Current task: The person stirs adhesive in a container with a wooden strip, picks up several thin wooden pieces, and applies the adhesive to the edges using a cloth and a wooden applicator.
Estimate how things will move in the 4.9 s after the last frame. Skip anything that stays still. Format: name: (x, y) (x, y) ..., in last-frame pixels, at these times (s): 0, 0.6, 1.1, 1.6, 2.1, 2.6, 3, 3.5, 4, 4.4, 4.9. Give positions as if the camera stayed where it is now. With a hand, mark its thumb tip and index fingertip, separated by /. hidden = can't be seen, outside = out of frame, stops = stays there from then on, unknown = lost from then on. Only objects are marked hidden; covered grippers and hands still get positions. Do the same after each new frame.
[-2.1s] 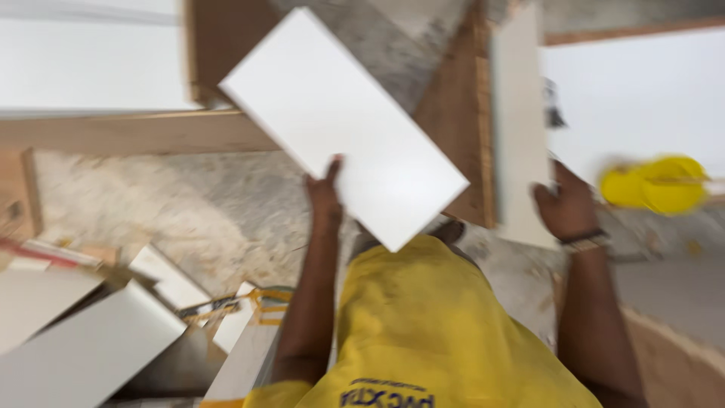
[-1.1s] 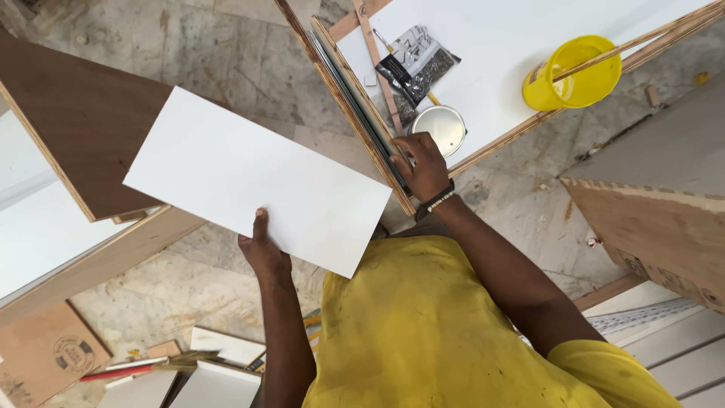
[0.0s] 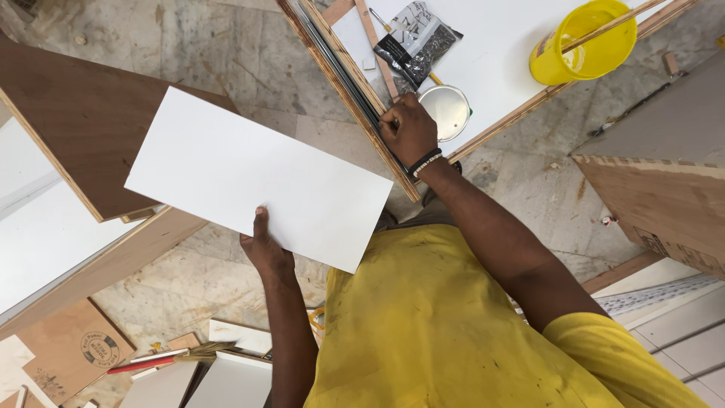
white laminate sheet: (259, 179) (260, 168) (266, 162) (257, 156) (250, 143) (381, 14) outside (476, 53) (530, 113) (526, 170) (571, 228)
white laminate sheet: (346, 74) (348, 83) (363, 80) (356, 79) (350, 81) hidden hidden hidden hidden hidden hidden
yellow adhesive tub with wooden stick: (586, 43) (586, 43) (586, 43) (586, 43) (586, 43) (586, 43) (586, 43) (647, 57) (582, 264) (581, 331) (655, 378)
left hand: (263, 209)/(259, 200) (263, 198)/(257, 189) (261, 188)/(257, 171) (249, 180)/(247, 165) (250, 171)/(245, 156) (394, 103)/(388, 101) (449, 42)/(430, 48) (493, 78)/(475, 75) (533, 146)/(514, 133) (537, 193)/(524, 187) (601, 253)/(582, 239)
right hand: (383, 124)/(388, 123) (384, 131)/(396, 106) (404, 157)/(413, 136) (409, 161)/(420, 150) (404, 163)/(414, 145) (508, 144)/(500, 125) (614, 65)/(621, 57) (661, 83)/(644, 81) (567, 278)/(557, 272) (572, 342)/(563, 333) (649, 390)/(633, 378)

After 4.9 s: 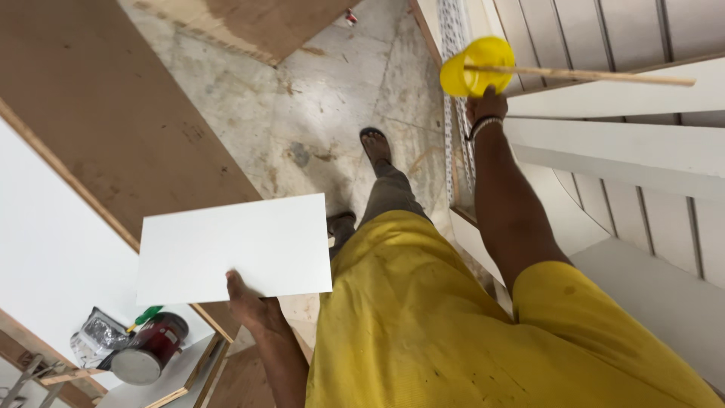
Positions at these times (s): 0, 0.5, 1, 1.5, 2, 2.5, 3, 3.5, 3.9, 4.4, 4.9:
white laminate sheet: (236, 249) (226, 230) (235, 252) (223, 263) (120, 230) (27, 204) outside stops
yellow adhesive tub with wooden stick: (478, 68) (464, 60) (413, 89) hidden hidden hidden hidden hidden hidden hidden hidden
red tin can with silver lid: (149, 349) (149, 349) (149, 349) (149, 349) (149, 349) (149, 349) (149, 349) (149, 349) (149, 349) (149, 349) (122, 362)
left hand: (228, 272)/(233, 262) (240, 246)/(246, 241) (246, 269)/(243, 269) (234, 300)/(230, 295) (220, 371)/(216, 356) (200, 358)/(214, 341) (154, 401)/(162, 388) outside outside outside (98, 376)/(96, 388)
right hand: (494, 75)/(479, 88) (474, 71)/(466, 78) (402, 122)/(409, 121) (307, 227)/(308, 223) (175, 220)/(178, 211) (89, 190)/(90, 185) (38, 233)/(37, 229) outside/(134, 396) outside outside (6, 162)/(10, 151)

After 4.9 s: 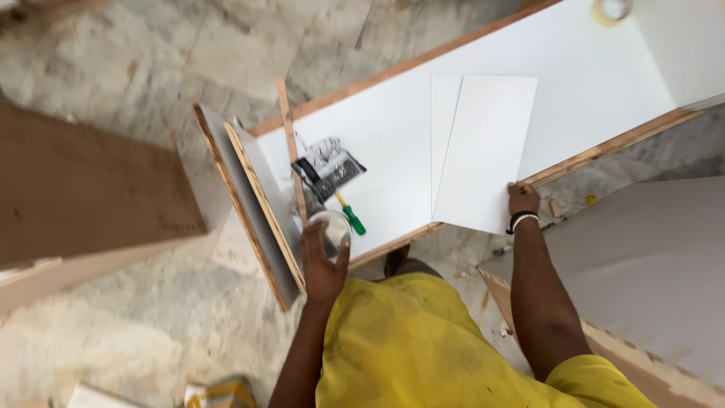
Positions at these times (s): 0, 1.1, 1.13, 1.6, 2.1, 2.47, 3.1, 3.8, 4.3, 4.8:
white laminate sheet: (487, 153) (515, 135) (521, 131) (506, 111) stops
red tin can with silver lid: (330, 231) (349, 221) (353, 218) (392, 206) (370, 213) stops
black and white packet of wire nails: (328, 169) (328, 169) (328, 169) (328, 169) (336, 159) (324, 148) (288, 233) (308, 295) (308, 287) (306, 272)
thin laminate strip, brown and white: (291, 147) (291, 147) (291, 147) (291, 147) (291, 147) (291, 147) (291, 147) (289, 157) (341, 119) (364, 98)
left hand: (346, 243)/(323, 224) (352, 224)/(329, 214) (357, 221)/(334, 210) (388, 230)/(365, 221) (321, 276)/(316, 261) (290, 291)/(294, 271) (312, 256)/(309, 244) (320, 304)/(315, 282) (321, 299)/(308, 282) (322, 286)/(311, 271)
right hand: (506, 179)/(510, 180) (535, 197)/(545, 203) (538, 192)/(550, 197) (470, 139)/(478, 119) (333, 160)/(317, 144) (329, 142)/(330, 137) (278, 195)/(272, 188) (314, 175)/(297, 178) (357, 126)/(348, 121) (365, 163)/(372, 152)

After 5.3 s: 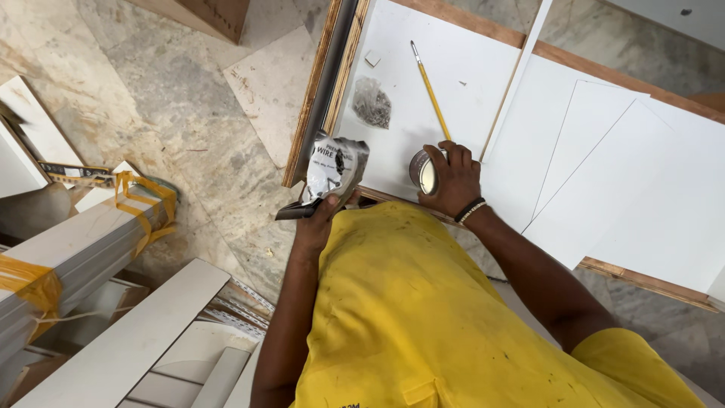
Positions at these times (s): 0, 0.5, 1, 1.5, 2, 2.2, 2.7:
black and white packet of wire nails: (330, 172) (326, 180) (317, 198) (341, 173) (359, 168) (349, 185) (307, 203)
small clear bag of nails: (372, 103) (372, 103) (366, 113) (396, 119) (352, 224) (358, 228) (320, 241)
left hand: (336, 196)/(337, 176) (333, 202)/(341, 185) (331, 213)/(320, 187) (357, 192)/(342, 163) (352, 214)/(373, 204) (351, 229)/(370, 204) (312, 242)/(332, 217)
right hand: (422, 198)/(428, 147) (441, 129)/(452, 116) (375, 117)/(367, 102) (417, 124)/(415, 113) (362, 223)/(349, 212) (370, 226)/(360, 212) (438, 123)/(453, 116)

